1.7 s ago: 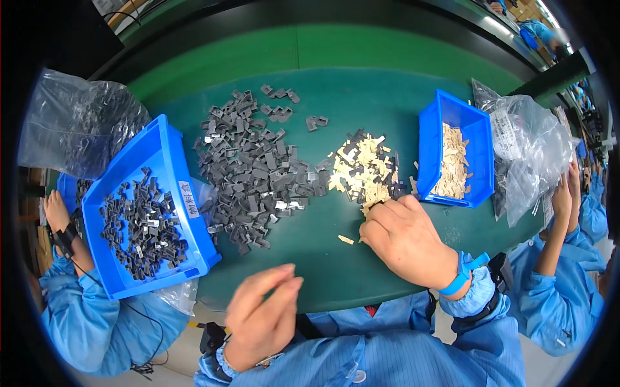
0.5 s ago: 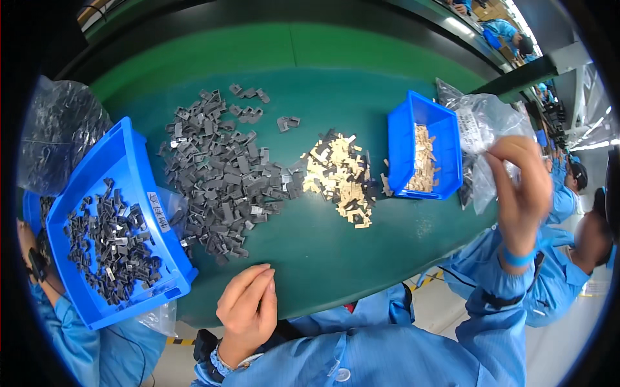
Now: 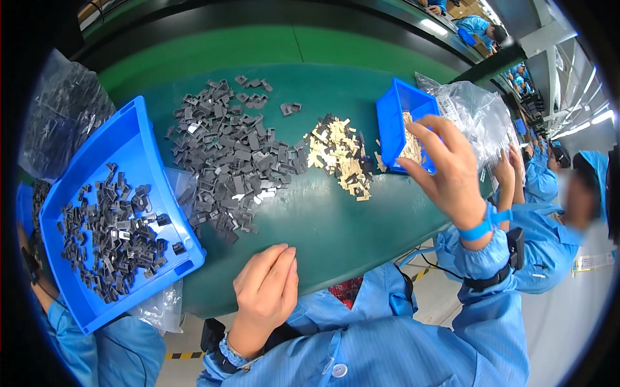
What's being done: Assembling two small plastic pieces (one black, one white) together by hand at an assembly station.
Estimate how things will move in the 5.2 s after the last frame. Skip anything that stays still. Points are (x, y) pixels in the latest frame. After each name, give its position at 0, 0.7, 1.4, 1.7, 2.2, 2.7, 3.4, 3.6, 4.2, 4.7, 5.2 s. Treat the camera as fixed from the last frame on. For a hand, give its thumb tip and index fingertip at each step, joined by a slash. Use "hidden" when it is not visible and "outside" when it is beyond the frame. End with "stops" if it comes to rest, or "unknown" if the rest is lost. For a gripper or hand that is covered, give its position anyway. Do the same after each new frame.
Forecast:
small blue bin of paper scraps: (407, 128) (407, 128) (407, 128) (407, 128) (407, 128) (407, 128) (407, 128) (407, 128) (421, 109) (417, 112) (412, 102)
left hand: (290, 261)/(290, 250) (296, 264)/(295, 253) (312, 270)/(312, 261) (303, 274)/(305, 264) (292, 272)/(295, 263) (288, 265)/(291, 255) (278, 265)/(281, 255) (284, 263)/(286, 252) (421, 204)/(417, 162) (360, 212)/(347, 163) (377, 220)/(370, 176)
right hand: (415, 153)/(417, 130) (400, 188)/(394, 174) (401, 174)/(397, 154) (399, 179)/(395, 155) (394, 177)/(392, 151) (399, 172)/(395, 149) (395, 175)/(394, 153) (398, 176)/(401, 156) (437, 127)/(440, 132) (404, 144)/(413, 147) (405, 181)/(409, 172)

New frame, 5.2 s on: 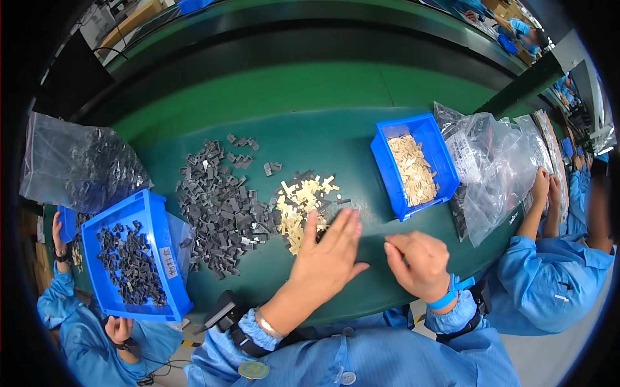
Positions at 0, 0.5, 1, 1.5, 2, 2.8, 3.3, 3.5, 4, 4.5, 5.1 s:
black adhesive strip with cream backing: hidden hidden hidden hidden hidden hidden (263, 285) (282, 288) (275, 298) (271, 288) (269, 280)
left hand: (364, 272)/(361, 229) (314, 297)/(300, 253) (297, 269)/(288, 236) (288, 247)/(289, 219) (286, 245)/(285, 218) (237, 260)/(240, 253) (257, 288)/(258, 280) (275, 293)/(281, 283) (278, 301)/(287, 292) (273, 297)/(275, 286) (268, 293)/(273, 286)
right hand: (389, 244)/(392, 237) (340, 220)/(339, 192) (316, 209)/(308, 190) (306, 195)/(300, 186) (331, 199)/(333, 198) (329, 244)/(337, 224) (368, 194)/(378, 158) (358, 219)/(367, 191) (278, 299)/(277, 291) (286, 295)/(275, 283) (308, 262)/(300, 259)

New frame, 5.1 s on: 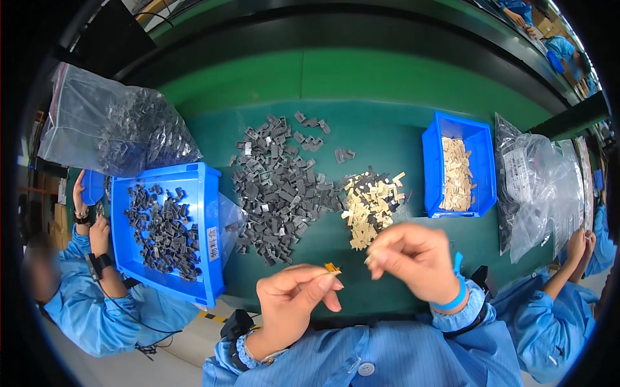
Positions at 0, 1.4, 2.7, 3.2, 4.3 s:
black adhesive strip with cream backing: (332, 269) (340, 270) (351, 289) (385, 209) (359, 258)
left hand: (329, 283)/(335, 275) (324, 272)/(337, 263) (341, 300)/(346, 302) (324, 219)/(328, 205) (328, 279)/(336, 262)
right hand: (379, 255)/(371, 251) (349, 272)/(344, 266) (360, 294)/(365, 289) (386, 221)/(389, 218) (349, 288)/(366, 255)

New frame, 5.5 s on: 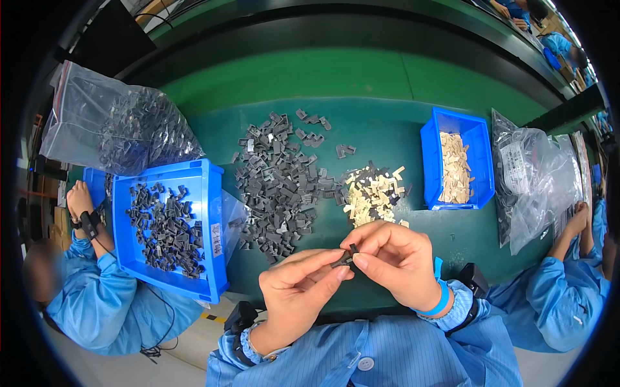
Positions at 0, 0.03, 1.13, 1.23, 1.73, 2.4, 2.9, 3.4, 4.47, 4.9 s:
black adhesive strip with cream backing: (353, 251) (352, 251) (351, 262) (350, 264) (350, 263) (174, 265) hidden hidden hidden hidden
dark grey plastic clip: (344, 260) (344, 260) (348, 266) (348, 268) (348, 265) (174, 265) hidden hidden hidden hidden
black adhesive strip with cream backing: hidden hidden hidden hidden hidden hidden hidden (351, 234) (349, 257) (350, 260)
left hand: (342, 273)/(341, 250) (341, 273)/(341, 250) (346, 279)/(348, 256) (344, 280)/(347, 252) (350, 274)/(352, 244) (184, 277)/(171, 256) (289, 264)/(284, 241) (343, 247)/(349, 234) (346, 264)/(352, 255) (344, 269)/(348, 263)
right hand: (359, 261)/(360, 254) (358, 261)/(359, 254) (364, 264)/(361, 261) (365, 261)/(362, 262) (357, 258)/(359, 263) (379, 225)/(381, 215) (356, 223)/(363, 206) (359, 223)/(356, 212) (359, 263)/(358, 254) (368, 249)/(367, 246)

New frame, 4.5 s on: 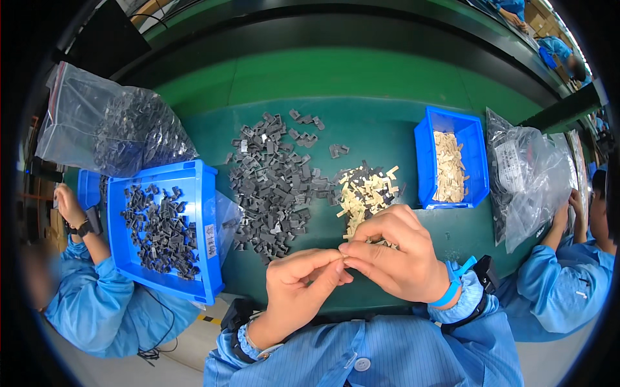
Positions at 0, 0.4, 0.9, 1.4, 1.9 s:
black adhesive strip with cream backing: (344, 256) (345, 259) (339, 252) (334, 258) (331, 245)
left hand: (341, 263)/(347, 254) (339, 268)/(343, 262) (329, 256)/(341, 255) (328, 256)/(329, 242) (314, 250)/(328, 241)
right hand: (354, 262)/(353, 253) (363, 248)/(362, 245) (350, 254)/(344, 249) (344, 260)/(337, 254) (367, 247)/(364, 243)

